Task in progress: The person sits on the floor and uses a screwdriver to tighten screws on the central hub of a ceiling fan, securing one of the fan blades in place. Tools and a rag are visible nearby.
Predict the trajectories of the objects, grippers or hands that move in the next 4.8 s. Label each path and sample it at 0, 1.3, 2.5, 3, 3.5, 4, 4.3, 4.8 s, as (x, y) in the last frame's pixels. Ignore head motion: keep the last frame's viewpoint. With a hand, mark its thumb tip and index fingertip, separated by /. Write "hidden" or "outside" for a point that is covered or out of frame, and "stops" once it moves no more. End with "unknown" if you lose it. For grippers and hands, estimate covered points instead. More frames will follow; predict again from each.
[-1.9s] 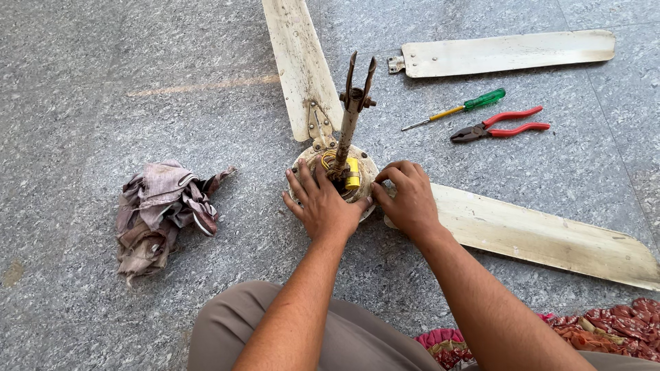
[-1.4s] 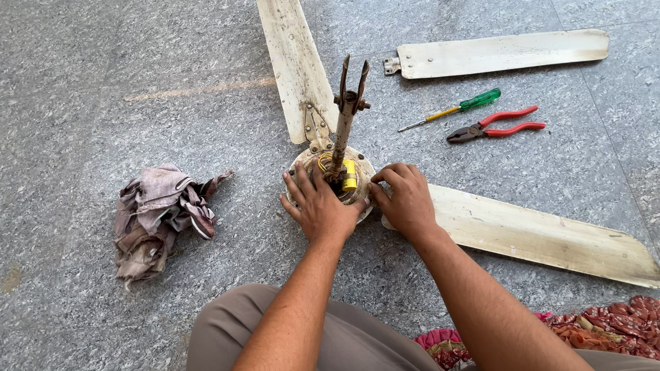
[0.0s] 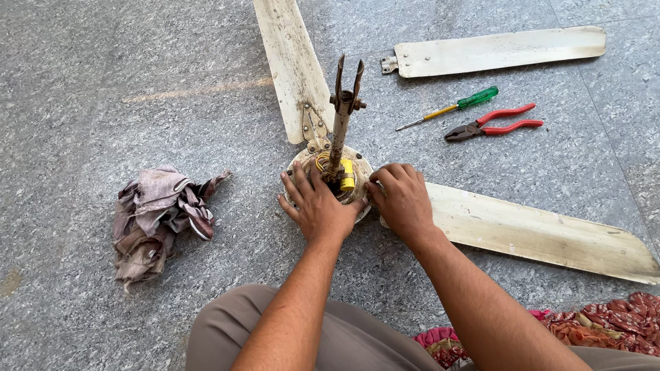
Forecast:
left hand: (369, 199)/(309, 161) (367, 202)/(309, 161) (362, 198)/(302, 165) (381, 205)/(342, 179) (412, 177)/(400, 150) (439, 144)/(431, 124) (432, 137)/(426, 119) (419, 132)/(416, 131)
right hand: (368, 184)/(375, 181) (364, 184)/(380, 188) (377, 192)/(379, 176) (386, 189)/(386, 176) (417, 168)/(421, 150) (447, 138)/(453, 123) (448, 132)/(454, 121) (454, 128)/(453, 119)

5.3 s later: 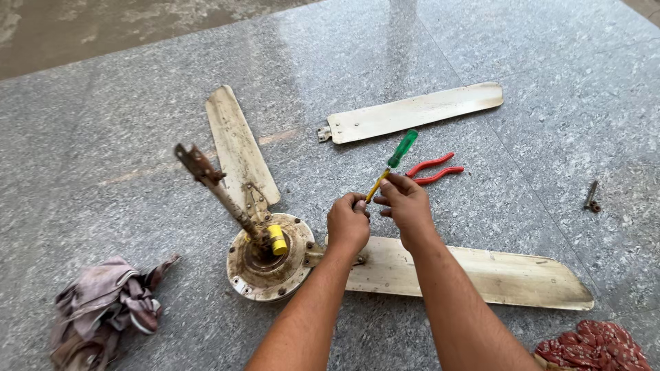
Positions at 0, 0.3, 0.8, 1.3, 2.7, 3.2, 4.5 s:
green-handled screwdriver: (387, 172) (380, 185) (348, 214) (358, 221) (344, 229) (338, 230) (311, 233)
left hand: (361, 202)/(365, 202) (350, 212)/(354, 209) (309, 236)/(306, 228) (295, 251)/(238, 223) (318, 271)/(268, 232) stops
right hand: (384, 181)/(383, 177) (393, 180)/(388, 175) (360, 194)/(358, 194) (366, 204)/(367, 204) (344, 211)/(364, 210) (337, 214)/(359, 212) (316, 228)/(330, 183)

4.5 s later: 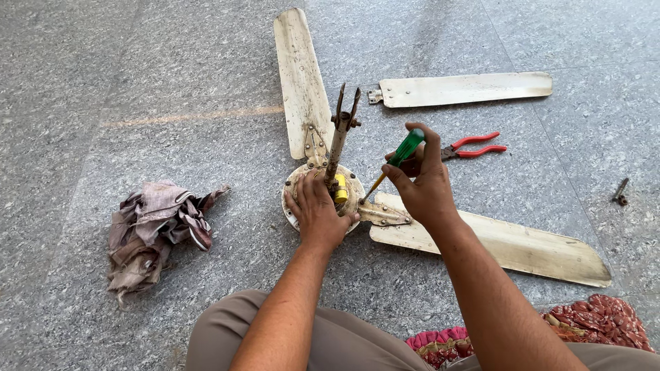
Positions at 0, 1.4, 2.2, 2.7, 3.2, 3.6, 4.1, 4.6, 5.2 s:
left hand: (361, 218)/(323, 173) (357, 218)/(322, 174) (357, 218)/(323, 173) (356, 217)/(321, 173) (354, 218)/(321, 169) (379, 234)/(310, 178) (383, 243)/(317, 186) (382, 240)/(318, 186) (380, 238)/(317, 187)
right hand: (384, 168)/(408, 127) (409, 145)/(405, 118) (402, 147)/(391, 121) (389, 151)/(391, 133) (394, 151)/(388, 125) (392, 149)/(386, 125) (387, 150)/(381, 123) stops

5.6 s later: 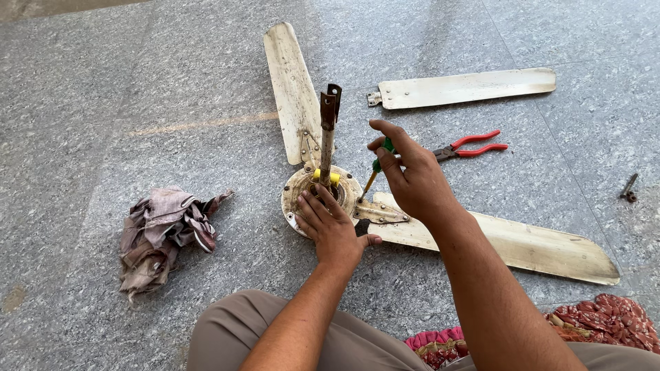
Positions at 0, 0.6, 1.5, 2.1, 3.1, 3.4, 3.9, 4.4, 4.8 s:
green-handled screwdriver: (377, 166) (384, 166) (387, 166) (381, 166) (380, 167) (379, 167) (383, 166) (393, 166) (392, 165)
right hand: (379, 151)/(373, 125) (377, 151)/(381, 122) (396, 141)/(386, 144) (377, 150)/(377, 130) (376, 150)/(370, 130) (375, 153)/(377, 139) (388, 145)/(373, 129) (398, 141)/(393, 127) (404, 140)/(396, 117)

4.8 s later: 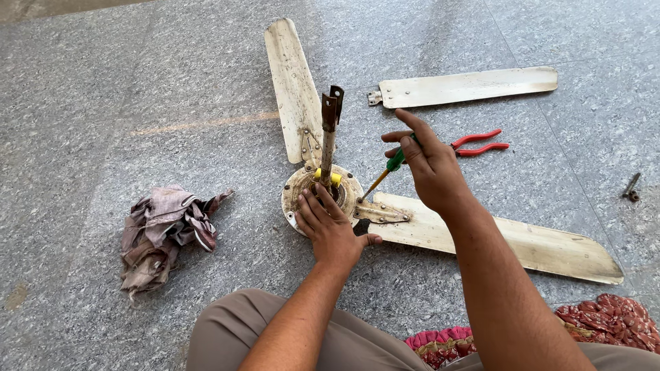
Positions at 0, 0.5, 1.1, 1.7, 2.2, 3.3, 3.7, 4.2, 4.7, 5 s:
green-handled screwdriver: (393, 165) (387, 165) (387, 167) (386, 167) (377, 169) (383, 163) (380, 168) (377, 164) (378, 166) (377, 171)
right hand: (405, 140)/(397, 117) (396, 143)/(387, 139) (385, 147)/(386, 133) (385, 151)/(389, 142) (372, 157)/(376, 151) (380, 143)/(384, 134) (373, 149)/(379, 151) (385, 144)/(361, 141) (387, 134)/(390, 156) (392, 138)/(393, 159)

